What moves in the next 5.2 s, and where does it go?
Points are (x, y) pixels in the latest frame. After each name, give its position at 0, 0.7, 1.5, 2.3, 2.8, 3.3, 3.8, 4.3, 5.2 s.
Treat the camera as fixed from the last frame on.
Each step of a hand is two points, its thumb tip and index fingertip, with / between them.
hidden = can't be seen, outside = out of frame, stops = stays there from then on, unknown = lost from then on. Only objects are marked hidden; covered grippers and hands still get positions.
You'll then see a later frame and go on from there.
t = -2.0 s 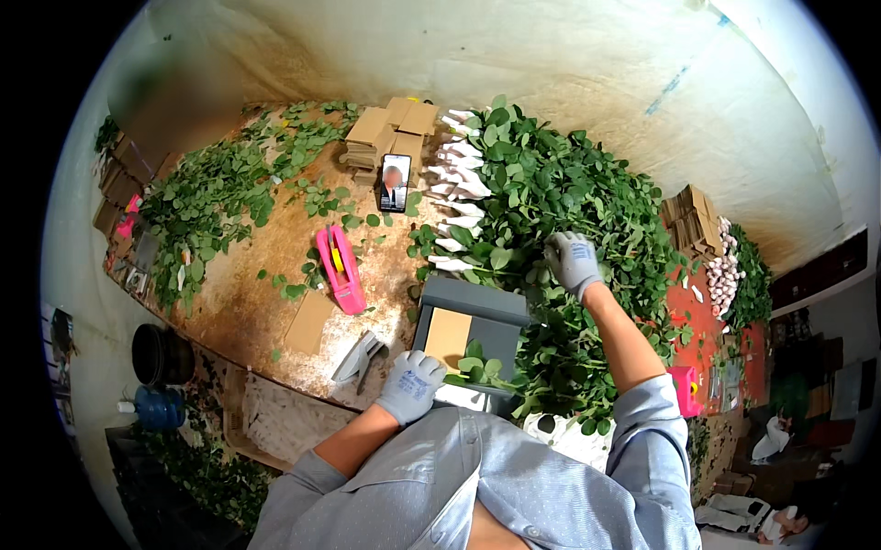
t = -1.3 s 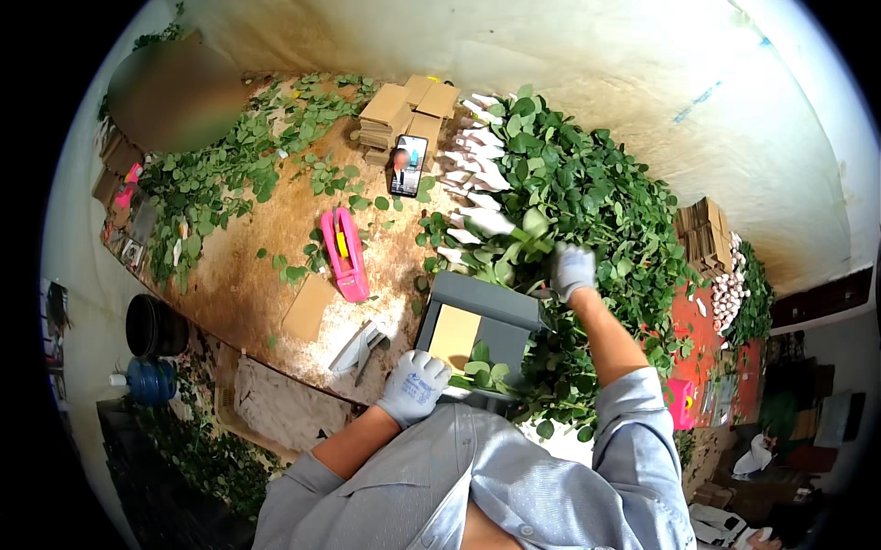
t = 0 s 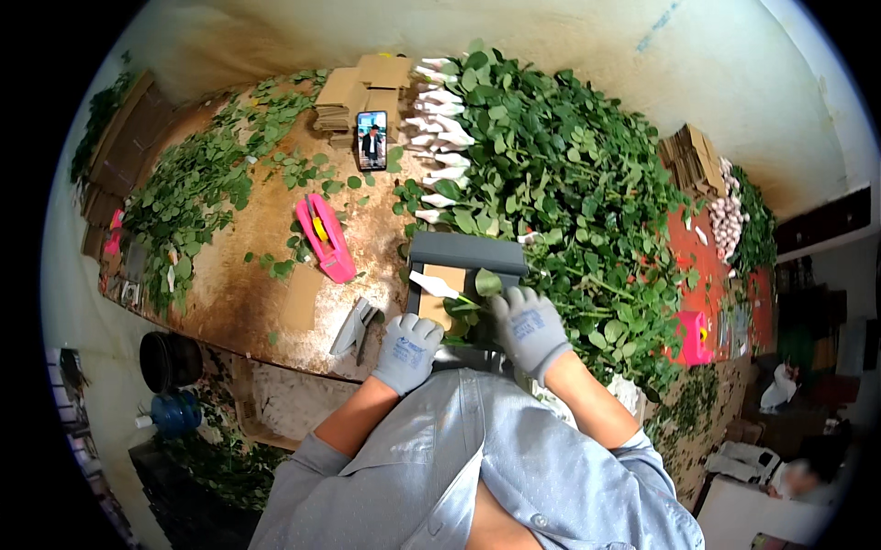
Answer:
long-stemmed rose: (485, 305) (490, 334) (474, 331) (467, 327) (466, 326) (467, 324) (466, 324) (487, 325) (487, 325)
white foam bud sleeve: (434, 285) (426, 317) (422, 319) hidden hidden hidden hidden hidden hidden
left hand: (439, 348)/(438, 336) (437, 352)/(439, 335) (402, 317)/(397, 315) (425, 359)/(424, 334) (440, 352)/(441, 337) (444, 353)/(447, 334) (441, 355)/(445, 336) (438, 357)/(442, 335) (431, 346)/(436, 334)
right hand: (500, 322)/(501, 302) (453, 322)/(440, 307) (453, 322)/(435, 300) (445, 322)/(444, 315) (453, 325)/(448, 318) (456, 324)/(447, 310) (454, 323)/(447, 316) (478, 219)/(474, 204) (534, 177)/(534, 176)

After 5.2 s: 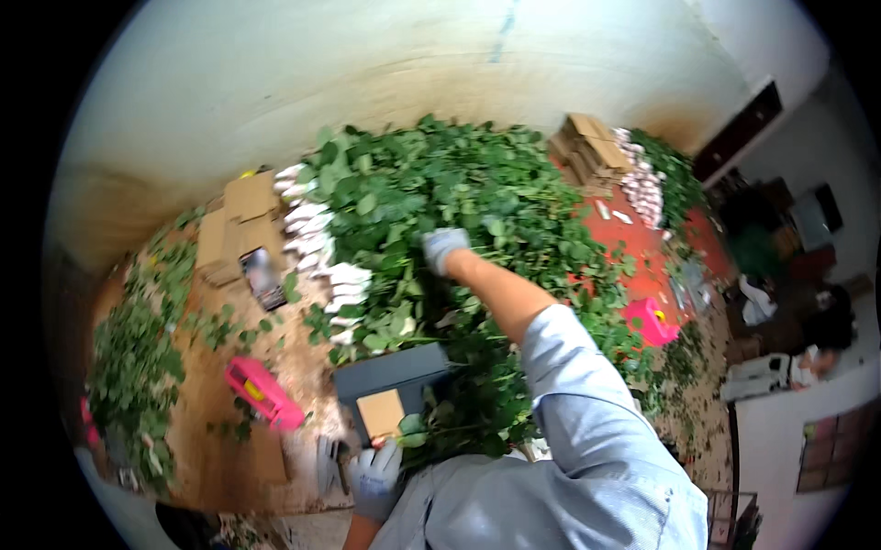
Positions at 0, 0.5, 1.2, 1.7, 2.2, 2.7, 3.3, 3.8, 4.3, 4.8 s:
small bunch of sleeved roses: (420, 268) (425, 268) (415, 230) (426, 223) (418, 227) hidden hidden hidden hidden hidden
long-stemmed rose: hidden hidden hidden hidden hidden (431, 229) (498, 56) (438, 298) (452, 323) hidden
small bunch of sleeved roses: hidden hidden hidden hidden hidden hidden hidden hidden (402, 250) (388, 185)
right hand: (434, 251)/(434, 248) (458, 259)/(459, 240) (452, 215)/(456, 189) (434, 224)/(432, 212) (426, 235)/(429, 224) (431, 232)/(434, 232) (479, 80)/(482, 79) (437, 296)/(430, 286) (417, 255)/(411, 242) (440, 181)/(431, 148)

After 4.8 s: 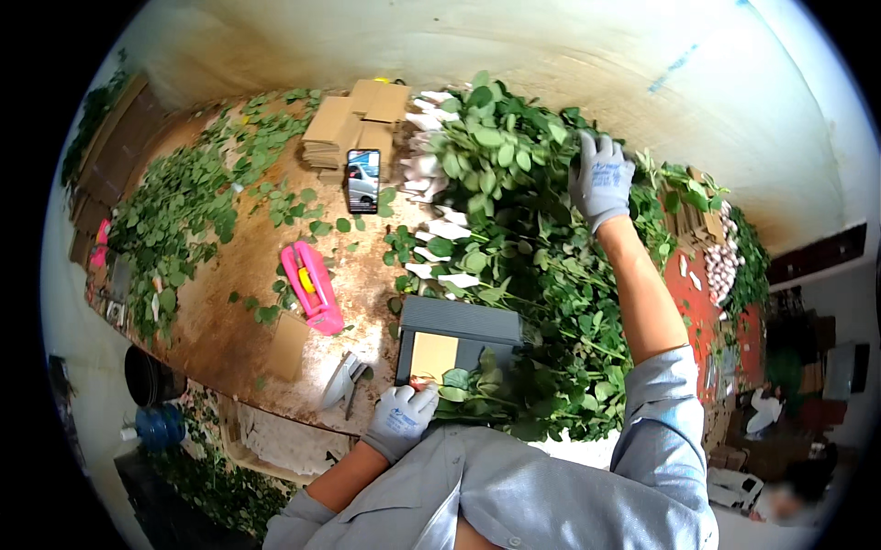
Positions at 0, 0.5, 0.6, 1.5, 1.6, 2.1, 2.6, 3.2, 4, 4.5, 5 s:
small bunch of sleeved roses: (530, 148) (553, 132) (538, 181) (500, 190) (500, 190) hidden hidden hidden hidden hidden hidden
long-stemmed rose: hidden hidden hidden (517, 244) (519, 243) (622, 145) (515, 361) (491, 367) (477, 378) (479, 377) (470, 378)
white foam bud sleeve: hidden hidden hidden (449, 235) (452, 236) (513, 46) (418, 341) (428, 345) (427, 363) (420, 359) hidden
left hand: (429, 412)/(433, 399) (430, 415)/(434, 395) (430, 416)/(434, 396) (430, 409)/(435, 400) (432, 410)/(436, 401) (431, 413)/(435, 399) (427, 412)/(434, 397) (426, 411)/(432, 396) (408, 371)/(414, 353) (389, 360)/(386, 358) (326, 418)/(319, 396)
right hand: (577, 168)/(581, 135) (626, 180)/(630, 165) (613, 218)/(616, 208) (511, 224)/(522, 214) (523, 224)/(529, 214) (649, 203)/(644, 177) (562, 379)/(558, 368) (454, 359)/(455, 340) (451, 375)/(444, 356) (454, 367)/(448, 353) (443, 374)/(434, 356)

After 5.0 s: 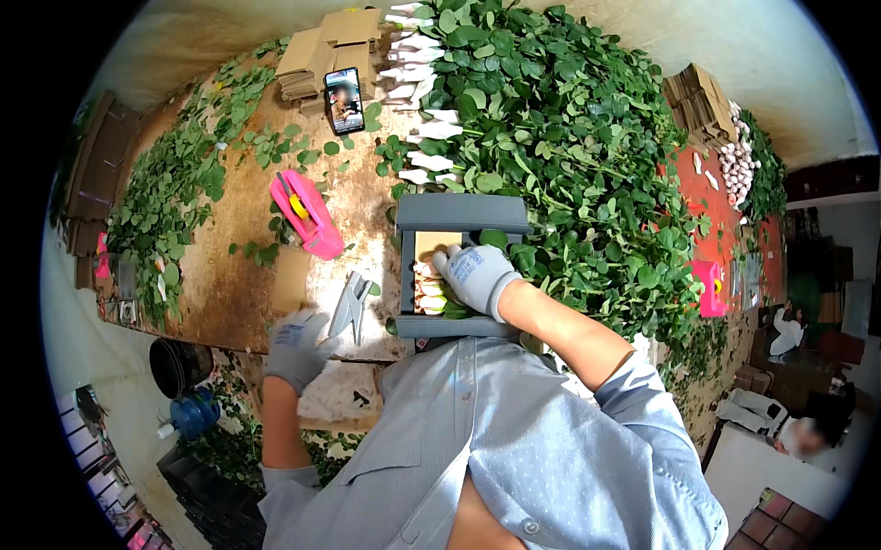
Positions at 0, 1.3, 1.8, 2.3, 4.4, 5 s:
long-stemmed rose: hidden hidden (528, 150) (515, 150) (645, 84) (563, 210)
white foam bud sleeve: hidden hidden (441, 129) (426, 135) (590, 50) (451, 212)
left hand: (336, 345)/(327, 324) (440, 328)/(444, 290) (431, 333)/(437, 291) (430, 329)/(433, 290) (441, 319)/(444, 286) (439, 322)/(444, 288)
right hand: (453, 277)/(441, 260) (456, 286)/(441, 259) (528, 142)/(529, 132) (545, 152)/(544, 146) (658, 107)/(657, 101) (611, 219)/(612, 212)

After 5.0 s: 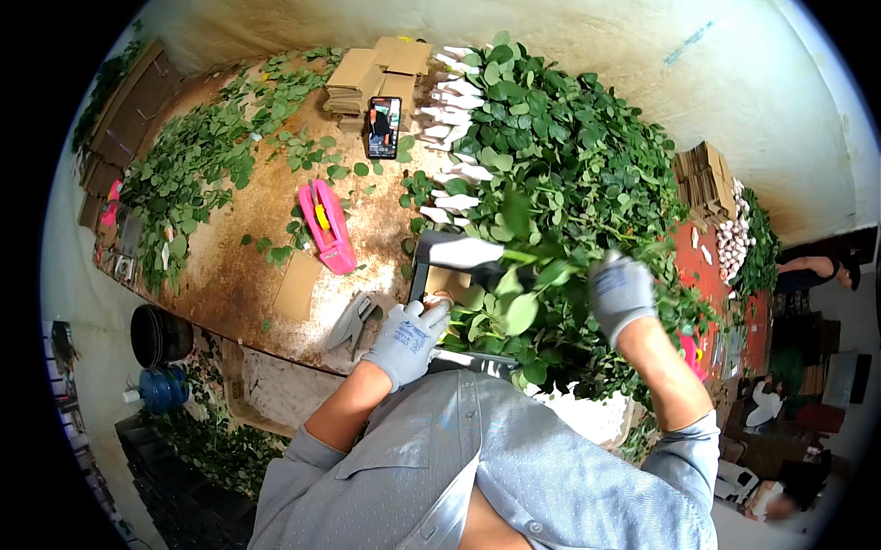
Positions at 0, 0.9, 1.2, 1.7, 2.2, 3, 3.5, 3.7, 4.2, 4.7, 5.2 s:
long-stemmed rose: (564, 267) (529, 296) (530, 295) (516, 293) (505, 295) (493, 304) stops
white foam bud sleeve: (465, 253) (450, 277) (454, 277) (452, 276) (443, 278) (433, 284) (439, 286) (440, 286) (430, 282) hidden hidden
right hand: (606, 281)/(609, 275) (558, 324)/(560, 322) (566, 322)/(569, 312) (493, 297)/(492, 279) (476, 295)/(476, 281) (461, 298)/(458, 282) (464, 298)/(458, 282) (463, 297)/(459, 279) (464, 291)/(459, 277) (461, 294)/(454, 278) (458, 294)/(454, 277)

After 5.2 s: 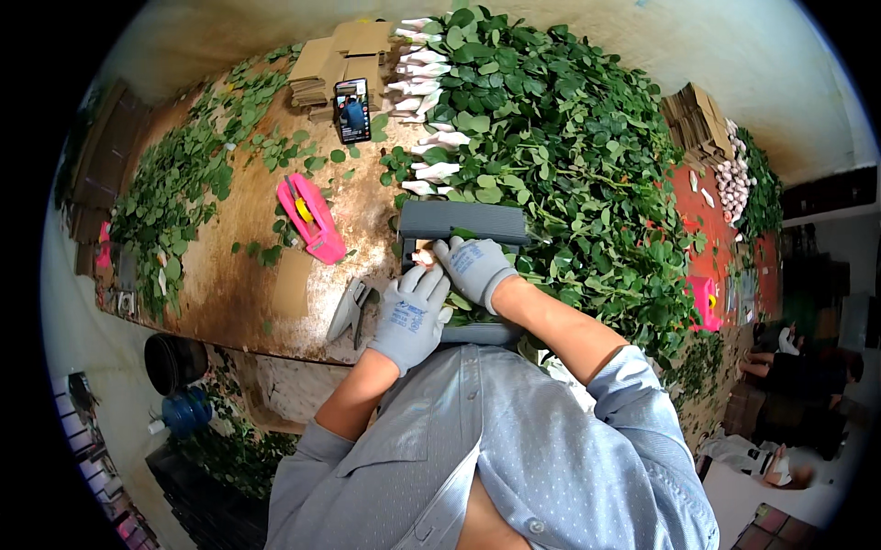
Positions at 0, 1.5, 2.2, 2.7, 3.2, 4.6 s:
long-stemmed rose: hidden (528, 176) (665, 120) (536, 195) (530, 193) hidden
long-stemmed rose: hidden hidden hidden hidden (532, 169) (567, 102)
left hand: (444, 310)/(444, 283) (428, 308)/(437, 274) (427, 302)/(438, 271) (424, 303)/(435, 272) (427, 307)/(435, 274) (428, 311)/(435, 276)
right hand: (451, 265)/(446, 249) (530, 188)/(529, 181) (665, 148)/(672, 135) (548, 192)/(548, 184) (538, 173)/(543, 149) (574, 127)/(579, 117)

